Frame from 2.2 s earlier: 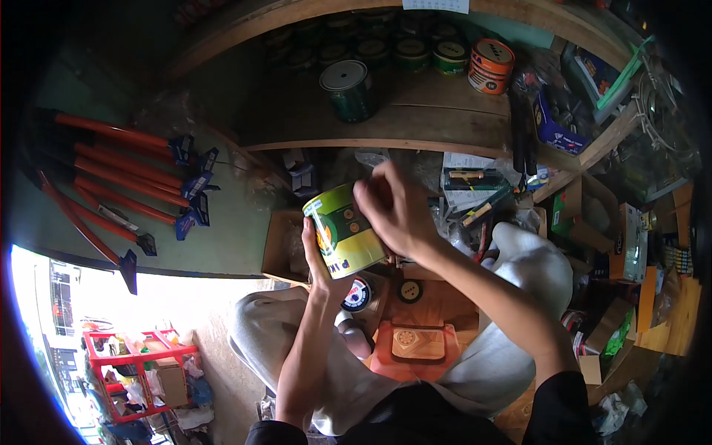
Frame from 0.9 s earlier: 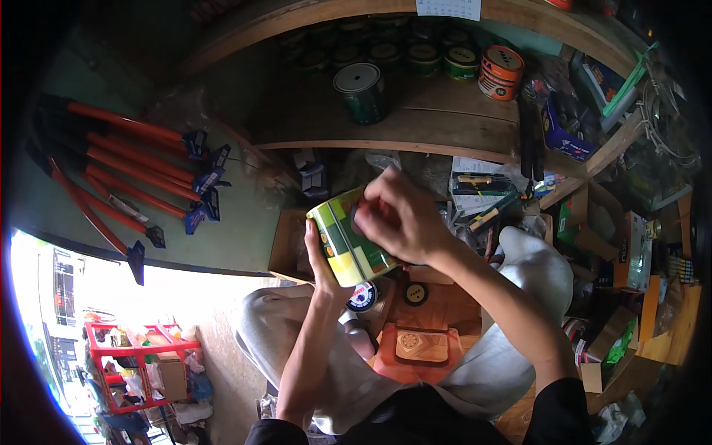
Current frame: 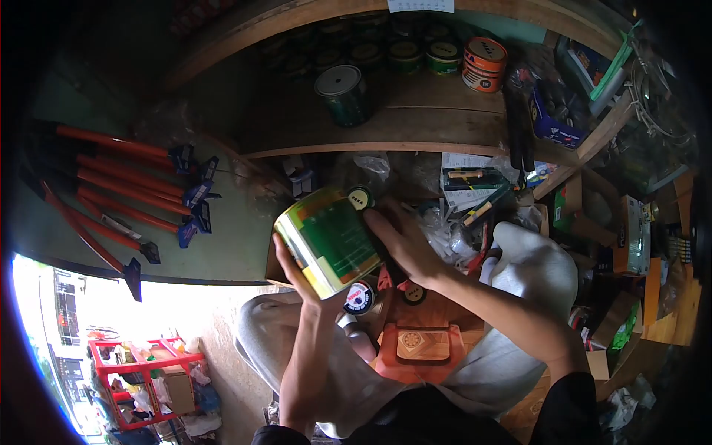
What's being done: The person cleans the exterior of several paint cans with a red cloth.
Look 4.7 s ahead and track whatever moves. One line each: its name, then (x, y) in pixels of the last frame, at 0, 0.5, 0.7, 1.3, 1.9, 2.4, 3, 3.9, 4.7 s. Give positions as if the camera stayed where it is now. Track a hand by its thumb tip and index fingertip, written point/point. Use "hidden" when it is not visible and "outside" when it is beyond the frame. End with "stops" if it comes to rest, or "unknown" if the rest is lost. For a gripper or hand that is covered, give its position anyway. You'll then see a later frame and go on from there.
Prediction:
yellow and green paint can: (328, 241) (339, 237) (354, 249) (334, 238) (349, 238) (333, 231) (359, 233) (336, 237) (328, 232)
red cloth: (387, 273) (373, 250) (380, 210) (385, 249) (372, 236) (382, 219) (406, 224) (378, 238) (384, 230)
left hand: (273, 240)/(315, 217) (292, 229)/(335, 211) (299, 234)/(345, 216) (284, 229)/(330, 210) (308, 227)/(351, 214) (291, 228)/(335, 205) (325, 225)/(354, 209) (300, 231)/(338, 211) (295, 231)/(341, 208)
right hand: (368, 213)/(365, 216) (356, 238)/(366, 226) (360, 189)/(374, 186) (369, 205)/(372, 202) (359, 226)/(373, 216) (363, 208)/(375, 205) (385, 209)/(398, 204) (360, 236)/(375, 222) (369, 217)/(384, 214)

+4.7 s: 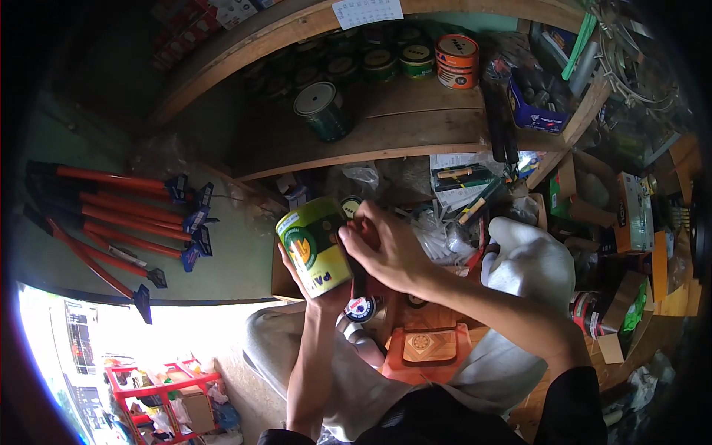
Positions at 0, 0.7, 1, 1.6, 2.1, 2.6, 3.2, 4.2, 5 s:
yellow and green paint can: (315, 246) (347, 267) (316, 255) (298, 236) (300, 226) (297, 232) (321, 250) (376, 266) (351, 249)
red cloth: (362, 239) (365, 214) (380, 265) (360, 261) (296, 289) (311, 250) (390, 229) (368, 220) (367, 258)
left hand: (284, 247)/(325, 222) (289, 252)/(328, 231) (272, 254)/(309, 226) (257, 257)/(290, 216) (265, 243)/(293, 213) (266, 246)/(303, 217) (290, 264)/(313, 227) (395, 285)/(339, 233) (383, 279)/(324, 228)
right hand: (345, 228)/(362, 223) (345, 209)/(360, 198) (354, 236)/(369, 228) (336, 252)/(352, 218) (292, 287)/(289, 275) (301, 252)/(307, 243) (378, 173)/(375, 185) (354, 225)/(362, 213) (350, 269)/(355, 254)

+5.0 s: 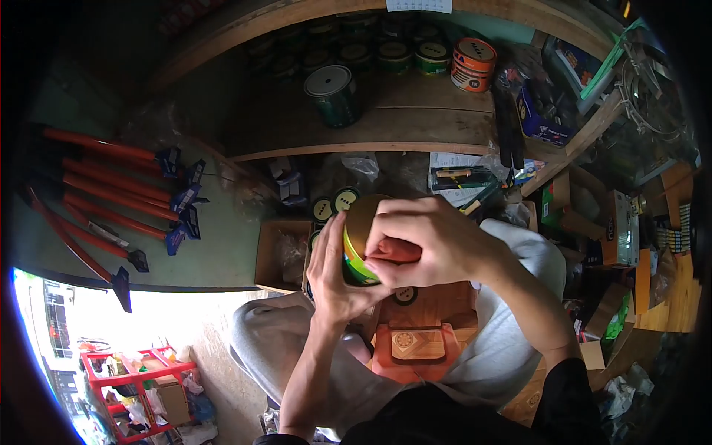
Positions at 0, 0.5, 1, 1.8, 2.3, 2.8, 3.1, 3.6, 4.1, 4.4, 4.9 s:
yellow and green paint can: (367, 240) (371, 241) (375, 235) (376, 247) (330, 227) (380, 218) (423, 261) (437, 297) (430, 291) stops
red cloth: (395, 250) (398, 251) (417, 231) (444, 199) (409, 303) (434, 283) (462, 302) (442, 319) (432, 317) (437, 316) (420, 228)
left hand: (397, 274)/(340, 215) (406, 280)/(351, 215) (407, 273)/(347, 210) (393, 297)/(338, 219) (273, 256)/(324, 216) (315, 229)/(317, 211) (209, 262)/(211, 239) (172, 314)/(175, 292) (184, 303)/(189, 285) (202, 277)/(205, 261) (342, 253)/(333, 242)
right hand: (376, 261)/(383, 245) (376, 257)/(384, 244) (397, 241)/(406, 228) (416, 178)/(422, 173) (381, 266)/(356, 232) (413, 244)/(401, 235) (430, 282)/(447, 244) (427, 305)/(451, 287) (416, 297)/(441, 285) (424, 307)/(436, 296) (393, 191)/(401, 202)

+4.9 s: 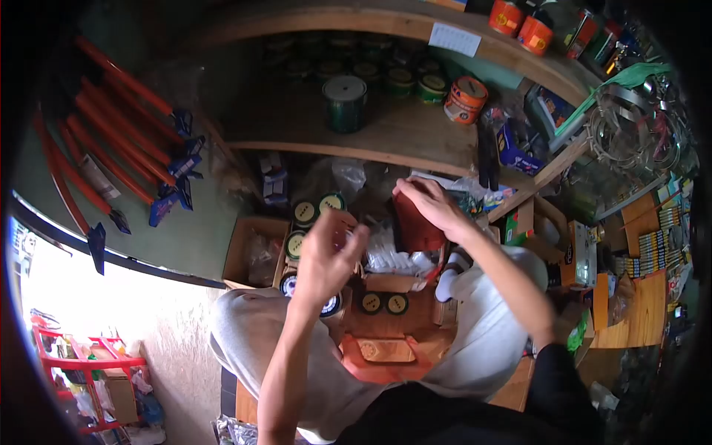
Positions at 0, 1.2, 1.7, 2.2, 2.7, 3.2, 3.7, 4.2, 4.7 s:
red cloth: (417, 222) (379, 208) (383, 214) (391, 213) (382, 198) (384, 211) (375, 208) (373, 216) (372, 209)
left hand: (358, 229)/(348, 221) (365, 198)/(367, 208) (363, 200)/(358, 195) (367, 205)/(363, 192) (391, 208)/(369, 185) (365, 200)/(368, 192) (311, 185)/(316, 182) (313, 192)/(316, 197) (342, 206)/(337, 193)
right hand: (400, 187)/(401, 200) (392, 200)/(381, 186) (386, 214)/(379, 190) (396, 220)/(396, 200) (391, 218)/(385, 190) (394, 202)/(384, 198) (413, 181)/(402, 180) (412, 179)/(404, 188) (410, 197)/(405, 192)

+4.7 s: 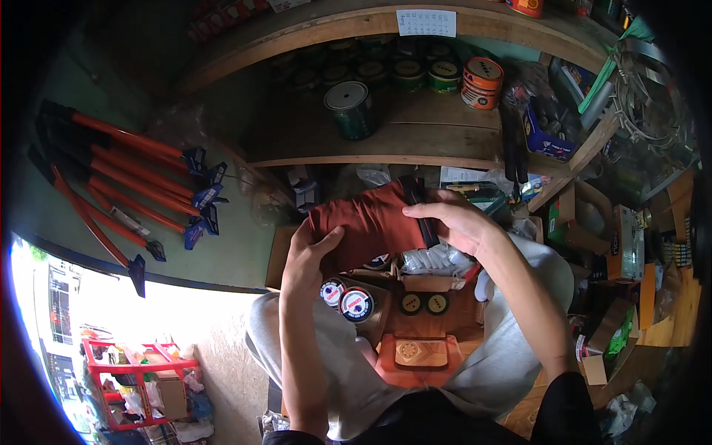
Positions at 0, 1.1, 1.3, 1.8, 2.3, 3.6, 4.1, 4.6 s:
red cloth: (370, 226) (364, 215) (373, 208) (356, 249) (465, 212) (454, 199) (455, 200) (435, 190)
dark green and silver paint can: (350, 110) (350, 110) (350, 110) (350, 110) (350, 110) (394, 189) (397, 183) (382, 200)
left hand: (338, 227)/(336, 212) (338, 210)/(349, 198) (342, 212)/(349, 202) (323, 207)/(332, 206) (478, 189)/(457, 150) (398, 188)/(333, 119) (412, 212)/(343, 139) (377, 202)/(339, 151)
right hand: (409, 210)/(407, 203) (386, 198)/(390, 188) (383, 205)/(386, 202) (413, 186)/(372, 219) (439, 167)/(410, 157) (437, 159)/(416, 168) (419, 162)/(409, 161) (425, 145)/(403, 142)

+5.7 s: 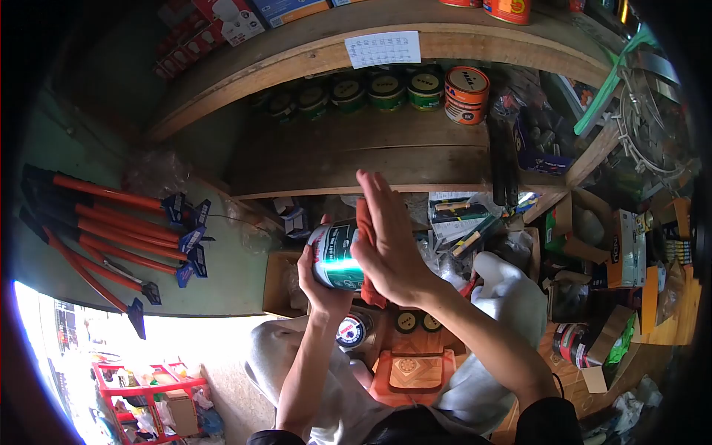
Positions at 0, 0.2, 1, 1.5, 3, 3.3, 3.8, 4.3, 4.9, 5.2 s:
red cloth: (367, 250) (373, 246) (369, 235) (347, 259) (394, 229) (382, 252) (374, 258) (394, 242) (386, 267) (401, 250)
dark green and silver paint can: (339, 257) (340, 246) (327, 240) (310, 237) (333, 246) (333, 250) (312, 243) (330, 245) (313, 252) (329, 264)
left hand: (305, 247)/(328, 220) (299, 244)/(316, 216) (288, 241)/(293, 210) (263, 247)/(292, 218) (281, 250)/(292, 213) (284, 246)/(298, 217) (261, 246)/(280, 217) (273, 250)/(291, 213) (258, 254)/(275, 219) (265, 263)/(287, 216)
right hand: (351, 241)/(370, 176) (366, 225)/(377, 178) (360, 258)/(368, 194) (362, 281)/(335, 255) (370, 224)/(369, 213) (372, 236)/(364, 226) (359, 267)/(355, 247) (374, 236)/(378, 220) (373, 278)/(368, 266) (387, 248)/(387, 234)

